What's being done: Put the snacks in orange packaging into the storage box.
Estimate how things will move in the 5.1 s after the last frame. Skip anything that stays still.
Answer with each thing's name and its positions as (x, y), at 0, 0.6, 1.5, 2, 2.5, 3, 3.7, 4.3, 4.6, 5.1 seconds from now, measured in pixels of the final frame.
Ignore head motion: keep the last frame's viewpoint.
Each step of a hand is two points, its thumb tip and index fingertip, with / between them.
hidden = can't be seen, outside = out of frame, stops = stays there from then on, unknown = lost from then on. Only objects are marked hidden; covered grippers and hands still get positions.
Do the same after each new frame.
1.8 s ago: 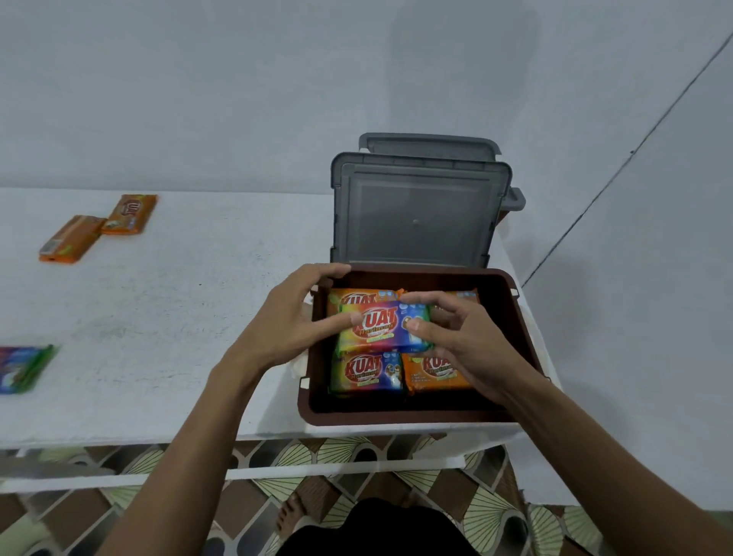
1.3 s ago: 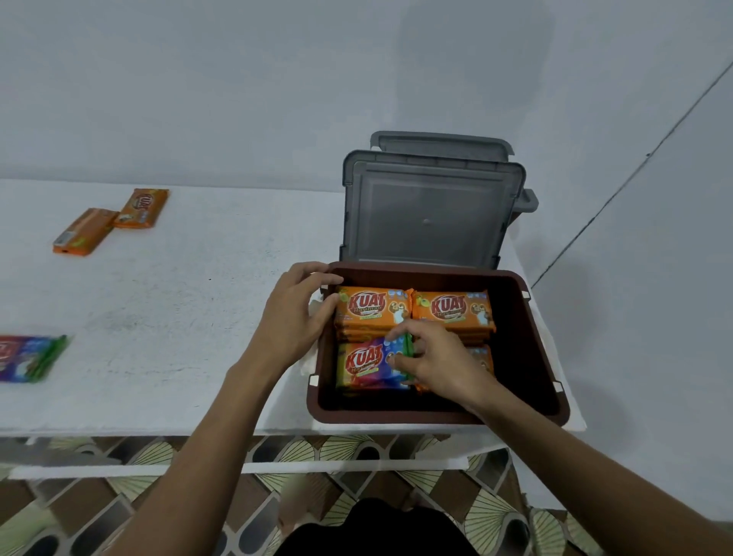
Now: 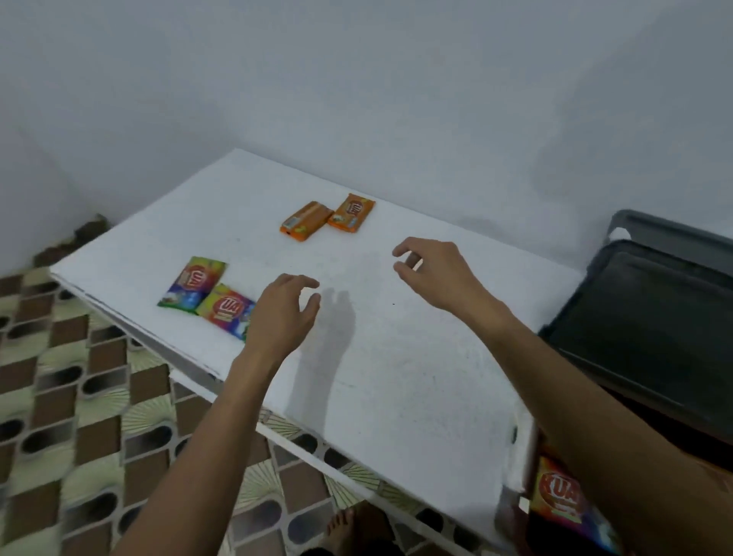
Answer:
rainbow snack pack: (192, 283) (197, 273) (233, 237) (378, 261) (570, 340) (616, 401) (615, 408) (634, 461) (594, 496) (565, 489)
orange snack pack: (306, 220) (294, 223) (311, 231) (475, 275) (717, 448) outside outside stops
left hand: (317, 294)/(317, 284) (212, 276)/(198, 266) (251, 232)/(229, 217) (356, 241)/(354, 249) (551, 320)/(535, 311) (615, 382)/(586, 366) (617, 387)/(589, 363) (622, 410)/(608, 395) (564, 405)/(564, 391) (555, 410)/(556, 398)
right hand: (397, 263)/(394, 256) (279, 231)/(284, 205) (324, 223)/(311, 210) (487, 273)/(480, 249) outside outside/(730, 536) outside (700, 487)/(698, 453) (647, 518)/(631, 471) (604, 509)/(604, 464)

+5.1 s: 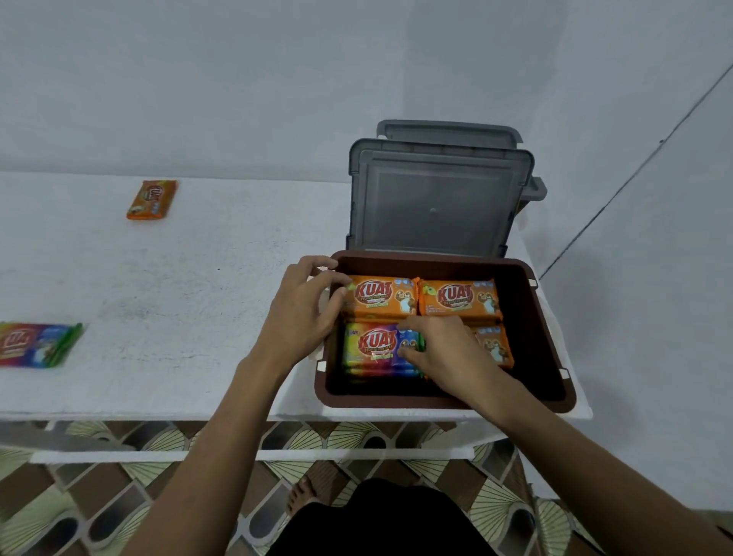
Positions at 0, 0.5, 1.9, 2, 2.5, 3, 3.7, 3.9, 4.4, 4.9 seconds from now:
rainbow snack pack: (37, 345) (37, 345) (26, 326) (24, 326) (78, 298) (196, 247) (353, 254) (358, 255) (360, 255) (380, 274)
orange snack pack: (152, 199) (152, 199) (145, 200) (150, 207) (170, 223) (265, 214) (468, 315) (469, 333) (465, 346) (471, 347)
left hand: (344, 291)/(346, 282) (301, 280)/(307, 271) (62, 321)/(47, 313) (61, 323)/(18, 301) (102, 296)/(33, 277) (200, 225)/(170, 212) (348, 222)/(322, 224) (343, 223)/(326, 224) (342, 226)/(323, 224) (356, 247)/(353, 237)
right hand: (396, 345)/(395, 315) (365, 272)/(363, 257) (130, 221)/(143, 220) (145, 224)/(143, 221) (171, 235)/(162, 212) (270, 216)/(259, 199) (474, 310)/(463, 291) (476, 327)/(464, 314) (475, 327)/(475, 303) (413, 281)/(412, 251)

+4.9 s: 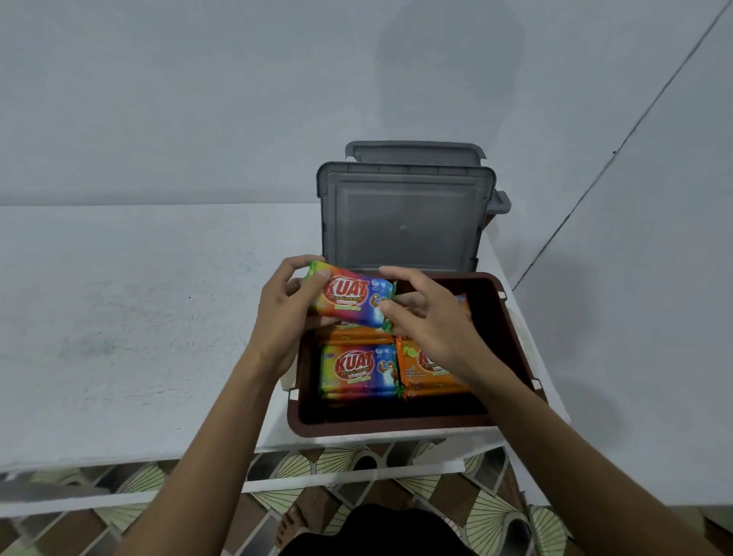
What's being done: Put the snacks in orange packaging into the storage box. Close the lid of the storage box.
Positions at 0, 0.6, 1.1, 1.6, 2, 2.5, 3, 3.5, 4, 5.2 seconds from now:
rainbow snack pack: (350, 296) (362, 350) (354, 360) (355, 361) (355, 361) (355, 361) (355, 361) hidden hidden hidden
gray plastic box lid: (404, 218) (404, 218) (404, 218) (404, 218) (402, 222) (395, 212) (402, 288) (401, 338) (403, 340) (429, 291)
brown storage box: (412, 355) (412, 355) (412, 355) (412, 355) (412, 355) (412, 355) (412, 355) (412, 355) (404, 369) (430, 327)
left hand: (325, 270)/(322, 261) (309, 296)/(312, 290) (313, 302)/(315, 292) (313, 247)/(308, 239) (334, 210)/(318, 214) (275, 191)/(299, 208) (304, 277)/(306, 266) (308, 331)/(305, 303) (310, 338)/(294, 328) (347, 278)/(344, 273)
right hand: (382, 302)/(380, 272) (380, 344)/(372, 317) (363, 358)/(364, 326) (450, 228)/(455, 220) (465, 211)/(481, 205) (524, 191)/(487, 215) (499, 272)/(496, 275) (506, 315)/(499, 294) (506, 327)/(506, 318) (523, 277)/(518, 265)

